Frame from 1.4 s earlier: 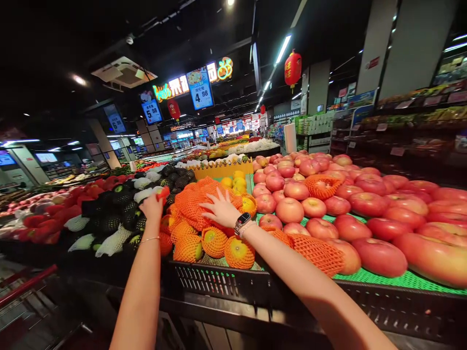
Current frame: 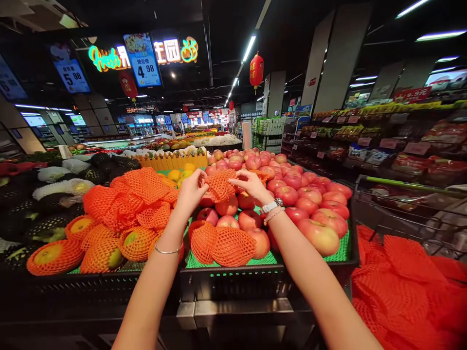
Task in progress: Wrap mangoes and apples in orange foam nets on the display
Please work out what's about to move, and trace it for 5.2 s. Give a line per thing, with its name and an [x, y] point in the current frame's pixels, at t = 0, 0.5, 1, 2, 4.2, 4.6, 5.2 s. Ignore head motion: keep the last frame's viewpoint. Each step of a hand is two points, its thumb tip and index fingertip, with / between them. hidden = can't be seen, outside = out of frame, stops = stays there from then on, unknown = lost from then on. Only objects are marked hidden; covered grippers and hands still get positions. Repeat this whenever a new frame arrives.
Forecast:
orange foam net: [221, 185] [232, 170] [213, 182] [210, 188] stops
left hand: [205, 186]/[207, 182] [222, 173]/[217, 165] [219, 186]/[220, 181] [202, 188]/[202, 187] [211, 179]/[210, 181] [223, 178]/[225, 181] [221, 180]/[223, 175]
right hand: [227, 181]/[234, 181] [239, 179]/[232, 172] [226, 191]/[214, 184] [232, 186]/[228, 178] [235, 186]/[231, 173] [235, 188]/[228, 169] [236, 188]/[227, 169]

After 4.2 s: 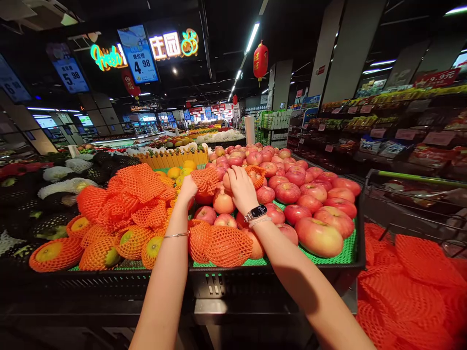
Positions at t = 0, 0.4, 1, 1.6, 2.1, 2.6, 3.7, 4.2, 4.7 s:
orange foam net: [205, 182] [208, 183] [207, 183] [214, 184] [228, 178] [231, 179] [233, 179] [236, 178] [228, 175]
red apple: [229, 181] [224, 180] [222, 177] [216, 182] [228, 178] [230, 180] [233, 177] [236, 175] [228, 174]
left hand: [208, 176]/[207, 178] [219, 175]/[222, 178] [217, 178]/[220, 173] [218, 182]/[222, 177] [228, 188]/[231, 181] [222, 172]/[221, 174] [242, 189]/[219, 156] [244, 192]/[214, 156] [239, 187]/[220, 162]
right hand: [232, 183]/[228, 170] [232, 185]/[224, 165] [233, 185]/[223, 165] [233, 192]/[215, 169] [230, 171]/[230, 165] [239, 162]/[228, 165] unknown

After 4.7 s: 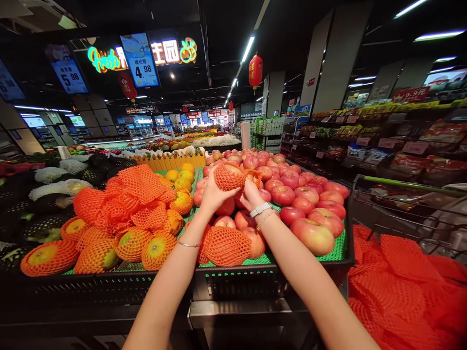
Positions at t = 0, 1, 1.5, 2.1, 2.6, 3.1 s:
orange foam net: hidden [146, 186] [146, 190] [218, 169] [223, 176] [223, 185]
left hand: [238, 189]/[220, 165] [231, 191]/[228, 165] [139, 182]/[134, 178] [206, 171]/[202, 160] [202, 184]/[201, 186] [230, 191]/[230, 185]
right hand: [237, 171]/[234, 173] [255, 164]/[249, 165] [246, 169]/[241, 171] [238, 172]/[237, 167] [239, 174]/[236, 161] [231, 188]/[221, 165]

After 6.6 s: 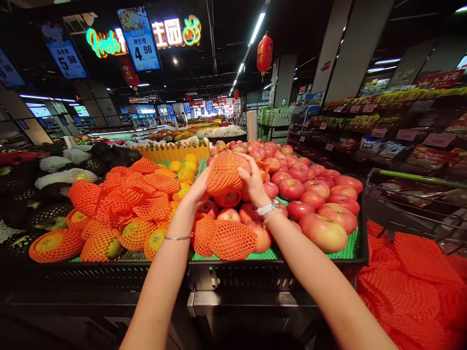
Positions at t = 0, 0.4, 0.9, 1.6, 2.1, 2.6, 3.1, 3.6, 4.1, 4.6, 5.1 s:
orange foam net: [226, 174] [212, 185] [216, 187] [216, 188] [215, 174] [218, 169] [219, 167] [219, 167] [219, 167] [213, 164] [220, 164]
red apple: [228, 196] [222, 183] [220, 182] [217, 184] [217, 176] [220, 170] [222, 168] [223, 169] [223, 169] [215, 166] [218, 165]
right hand: [238, 169]/[238, 157] [218, 209]/[211, 185] [220, 199]/[207, 187] [220, 198]/[211, 184] [224, 185]/[210, 182] [227, 181]/[213, 168] [233, 175]/[220, 160] [239, 174]/[235, 158] [240, 173]/[239, 174] [232, 174]/[230, 174] [233, 172]/[234, 160]

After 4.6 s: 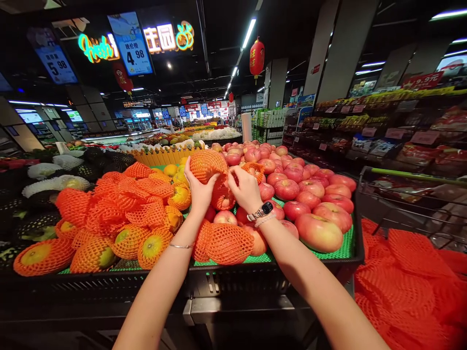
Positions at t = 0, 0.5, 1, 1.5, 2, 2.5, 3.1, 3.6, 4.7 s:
orange foam net: [208, 166] [215, 167] [218, 167] [221, 168] [217, 172] [226, 179] [227, 180] [226, 180] hidden
red apple: [209, 168] [214, 168] [219, 168] [221, 168] [217, 172] [226, 179] [227, 180] [226, 180] hidden
orange foam net: hidden hidden hidden [149, 188] [149, 188] [149, 188] [149, 188] [145, 188] [214, 186]
left hand: [217, 173]/[191, 156] [221, 176]/[202, 160] [223, 180]/[206, 157] [230, 182]/[198, 152] [225, 180]/[207, 161] [194, 179]/[193, 167] [164, 187]/[168, 179] [166, 185]/[169, 182] [211, 167]/[212, 167]
right hand: [228, 176]/[226, 176] [228, 174]/[229, 162] [238, 160]/[220, 166] [232, 167]/[227, 158] [227, 171]/[219, 171] [221, 185]/[226, 171] [227, 184]/[229, 171] [228, 185]/[229, 171] [226, 177]/[225, 172]

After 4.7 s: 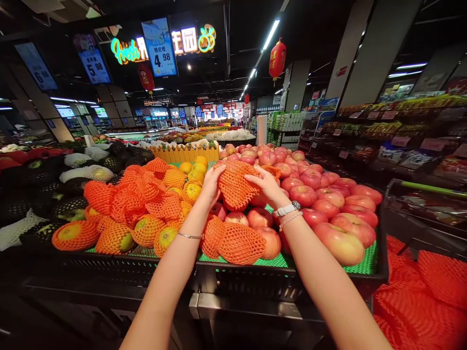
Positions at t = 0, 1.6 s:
orange foam net: [236, 184] [252, 192]
left hand: [227, 166]/[228, 166] [247, 195]/[251, 194]

